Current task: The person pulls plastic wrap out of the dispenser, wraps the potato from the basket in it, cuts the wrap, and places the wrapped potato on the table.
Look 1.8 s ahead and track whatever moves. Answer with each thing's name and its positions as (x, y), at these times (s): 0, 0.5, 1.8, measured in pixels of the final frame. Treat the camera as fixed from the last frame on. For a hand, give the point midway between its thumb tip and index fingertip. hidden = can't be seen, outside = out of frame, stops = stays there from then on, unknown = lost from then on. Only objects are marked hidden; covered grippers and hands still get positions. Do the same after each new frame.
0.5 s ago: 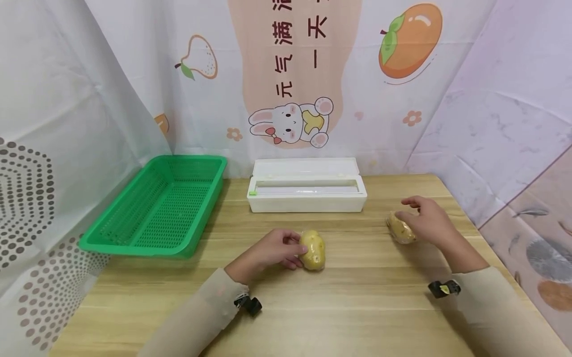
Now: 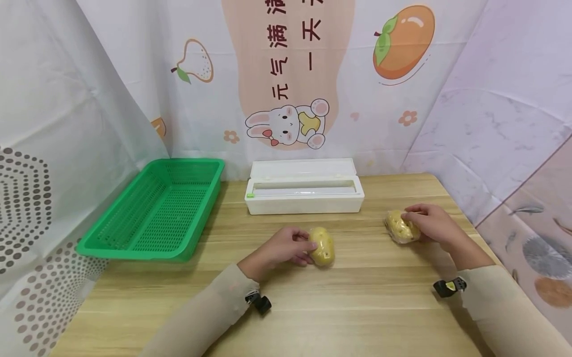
plastic-wrapped yellow potato: (321, 247) (339, 239) (378, 227)
left hand: (313, 245) (333, 238) (373, 228)

